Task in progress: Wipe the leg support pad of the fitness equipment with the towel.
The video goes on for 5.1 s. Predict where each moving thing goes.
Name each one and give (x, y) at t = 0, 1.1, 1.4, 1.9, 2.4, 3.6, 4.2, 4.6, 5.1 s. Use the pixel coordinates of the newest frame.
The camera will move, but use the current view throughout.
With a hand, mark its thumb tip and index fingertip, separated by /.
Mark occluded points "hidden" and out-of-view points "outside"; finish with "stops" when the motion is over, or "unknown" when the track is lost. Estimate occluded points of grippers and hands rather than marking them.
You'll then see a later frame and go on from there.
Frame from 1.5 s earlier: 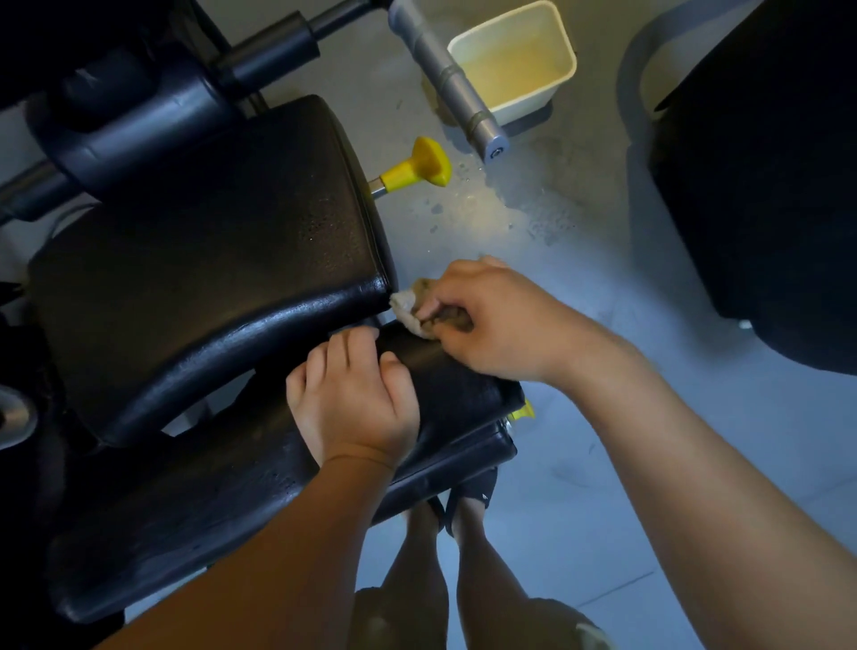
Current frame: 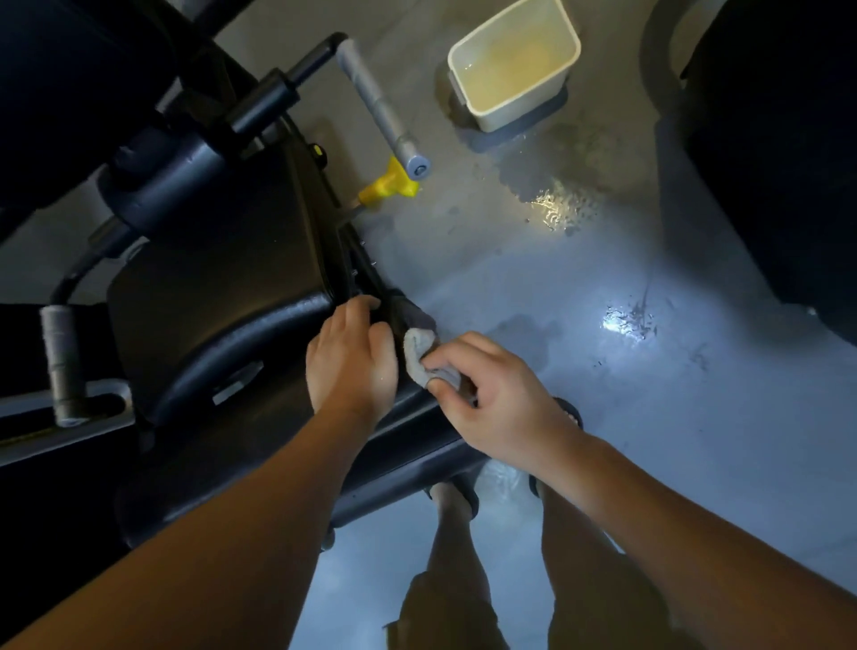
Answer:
small grey towel: (428, 362) (408, 310) (426, 310) (431, 315) (440, 354) (454, 399) (433, 332) (427, 323) (212, 319)
left hand: (377, 323)/(377, 300) (380, 325)/(377, 308) (381, 324)/(377, 308) (381, 327)/(378, 309) (381, 328)/(380, 306) (377, 329)/(375, 308) (375, 329)/(375, 312) (370, 323)/(374, 312) (194, 371)/(201, 350)
right hand: (436, 382)/(428, 366) (417, 315)/(405, 315) (431, 309)/(421, 316) (436, 315)/(426, 320) (438, 345)/(423, 341) (445, 387)/(442, 388) (425, 326)/(420, 333) (409, 292)/(414, 299) (198, 320)/(195, 309)

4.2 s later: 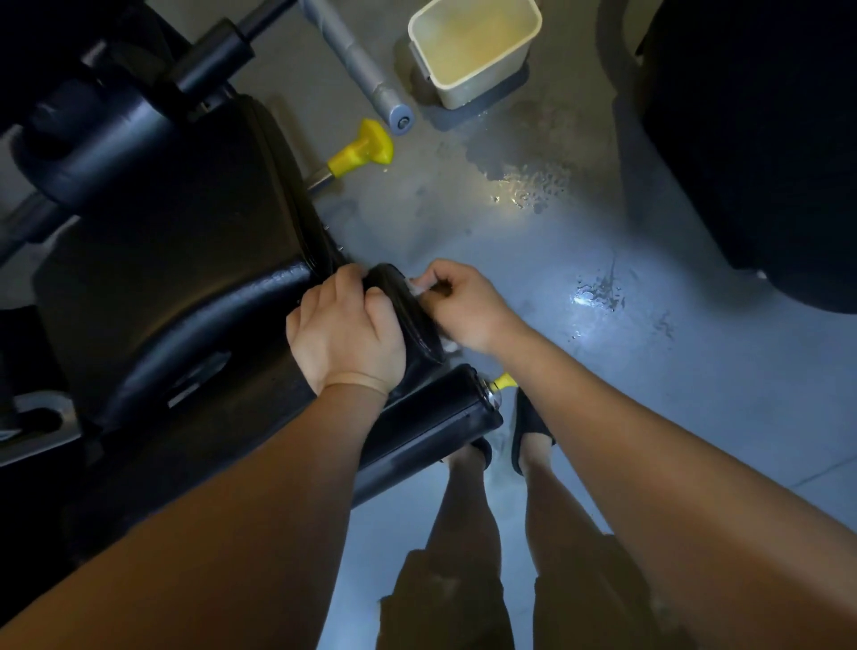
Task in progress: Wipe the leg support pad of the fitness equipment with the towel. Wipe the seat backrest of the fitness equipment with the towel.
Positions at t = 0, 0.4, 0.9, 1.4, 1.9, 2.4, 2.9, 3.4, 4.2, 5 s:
small grey towel: (428, 298) (430, 280) (182, 284) (48, 370) (45, 392) (42, 413) (35, 407) (11, 348) (49, 365) (39, 337)
left hand: (371, 293)/(366, 277) (365, 285)/(365, 277) (159, 352)/(165, 329) (61, 445)/(58, 435) (76, 444)/(92, 435) (79, 445)/(105, 446) (81, 445)/(107, 445) (76, 444)/(112, 441) (81, 443)/(112, 443) (89, 442)/(115, 441)
right hand: (419, 292)/(416, 298) (409, 246)/(414, 255) (163, 287)/(159, 275) (61, 382)/(34, 377) (66, 394)/(45, 398) (57, 403)/(51, 413) (45, 389)/(41, 406) (36, 350)/(22, 348) (62, 363)/(41, 366) (40, 330)/(18, 321)

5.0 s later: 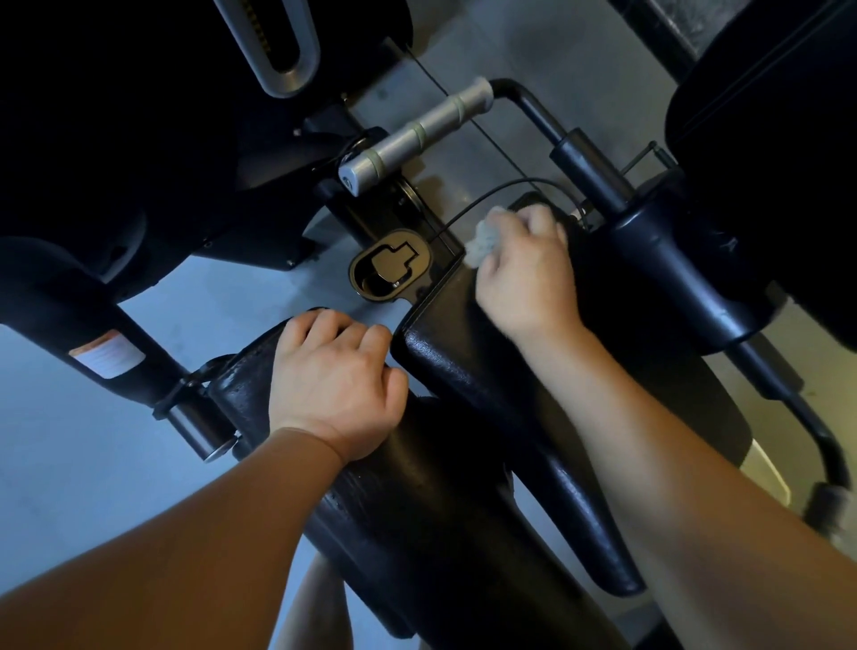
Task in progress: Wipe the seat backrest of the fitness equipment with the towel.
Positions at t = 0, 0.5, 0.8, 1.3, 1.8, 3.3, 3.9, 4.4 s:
small grey towel: (483, 245) (481, 250) (450, 371) (495, 294) (531, 317) hidden (601, 251) (612, 264)
left hand: (388, 366)/(374, 360) (388, 367)/(374, 361) (387, 365)/(373, 359) (388, 369)/(373, 356) (401, 359)/(383, 343) (475, 242)/(456, 253) (470, 245)/(453, 253) (472, 244)/(454, 246)
right hand: (497, 257)/(498, 218) (495, 266)/(493, 237) (460, 402)/(455, 377) (506, 331)/(496, 299) (546, 345)/(527, 319) (563, 211)/(576, 215) (604, 266)/(616, 247) (617, 279)/(629, 259)

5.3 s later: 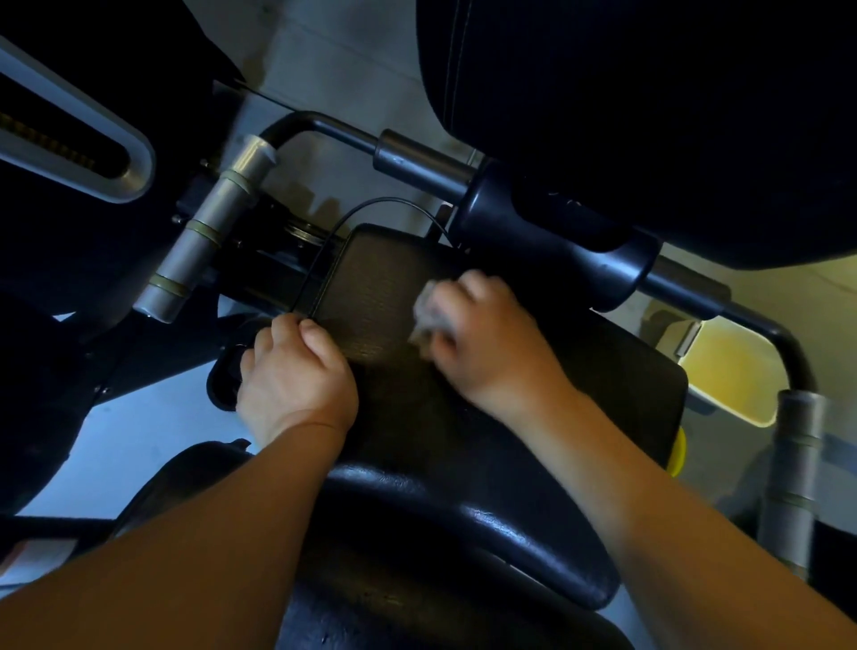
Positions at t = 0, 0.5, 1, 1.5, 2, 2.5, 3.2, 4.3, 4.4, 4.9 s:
small grey towel: (430, 316) (435, 314) (441, 328) (440, 299) (481, 272) (435, 309) (512, 286) (442, 479) (436, 518) (399, 512)
left hand: (297, 323)/(297, 324) (298, 323)/(298, 322) (298, 322)/(298, 323) (297, 322)/(296, 323) (297, 322)/(296, 321) (300, 322)/(299, 319) (297, 322)/(298, 327) (300, 333)/(293, 329) (313, 342)/(296, 324) (337, 369)/(319, 334)
right hand: (433, 328)/(427, 303) (433, 331)/(431, 306) (455, 298)/(444, 270) (445, 317)/(437, 294) (484, 295)/(478, 253) (443, 333)/(429, 309) (520, 304)/(509, 275) (458, 515)/(438, 493) (461, 556)/(431, 535) (421, 547)/(403, 520)

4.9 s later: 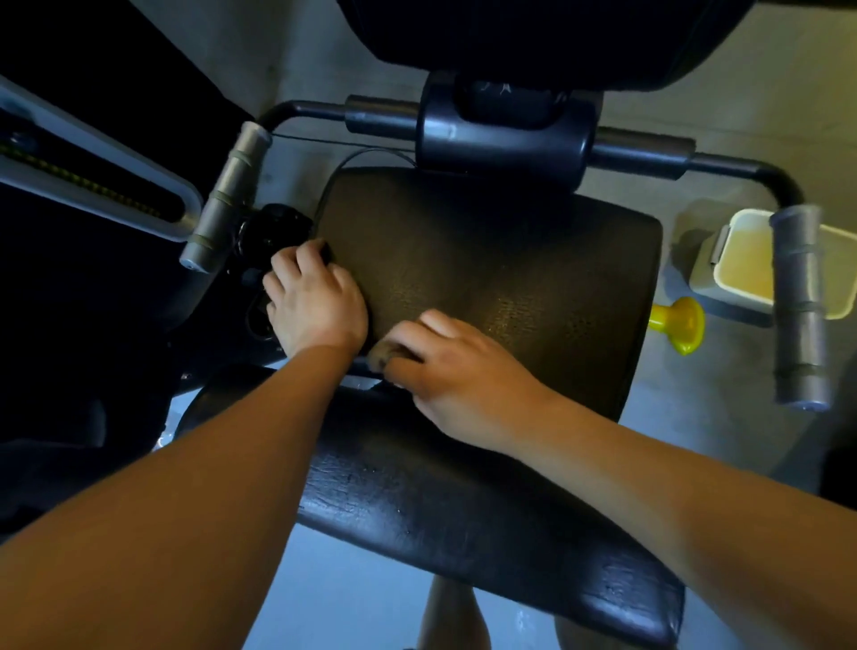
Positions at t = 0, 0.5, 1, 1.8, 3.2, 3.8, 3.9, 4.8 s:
small grey towel: (388, 358) (482, 270) (485, 260) (459, 205) (504, 167) (552, 171) (509, 192) (537, 187)
left hand: (329, 268)/(313, 249) (376, 263)/(362, 235) (414, 250)/(398, 230) stops
right hand: (411, 383)/(395, 367) (498, 295)/(484, 278) (503, 283)/(487, 275) (481, 214)/(466, 212) (511, 177)/(508, 167) (556, 199)/(544, 179) (519, 224)/(501, 195) (537, 207)/(534, 178)

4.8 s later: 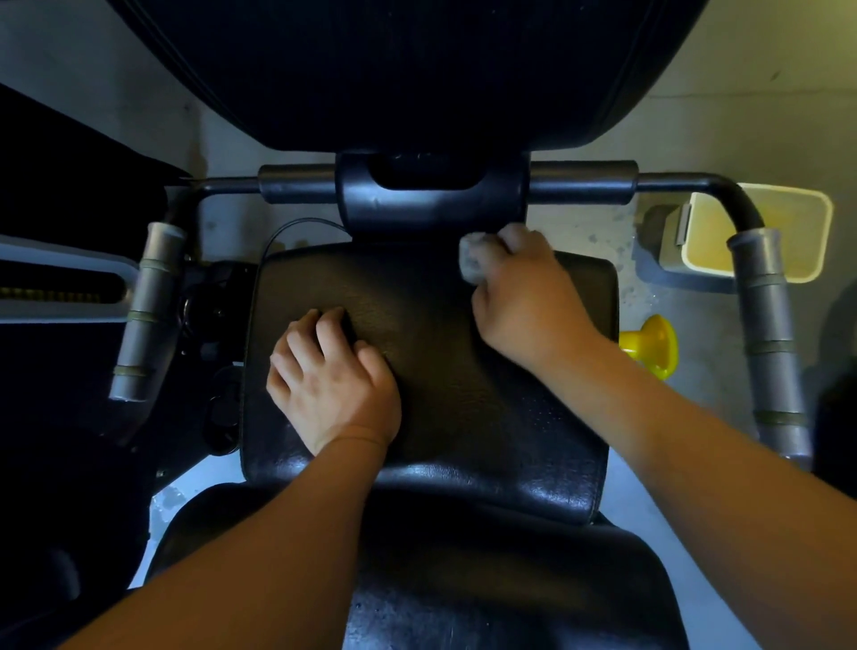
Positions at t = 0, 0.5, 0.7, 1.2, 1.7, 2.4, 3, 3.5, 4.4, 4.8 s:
small grey towel: (475, 257) (478, 265) (422, 358) (420, 364) (445, 365) (472, 362) (477, 500) (531, 515) (559, 382) (566, 325)
left hand: (361, 351)/(336, 323) (360, 351)/(336, 323) (361, 351)/(335, 323) (361, 353)/(334, 323) (359, 352)/(333, 325) (360, 351)/(332, 329) (357, 348)/(326, 328) (391, 363)/(358, 322) (499, 343)/(475, 286) (497, 341)/(472, 286)
right hand: (479, 281)/(470, 247) (485, 297)/(478, 266) (429, 386)/(413, 355) (431, 389)/(411, 359) (453, 385)/(439, 357) (490, 395)/(472, 364) (503, 534)/(473, 516) (552, 550)/(522, 523) (579, 411)/(567, 406) (584, 342)/(573, 340)

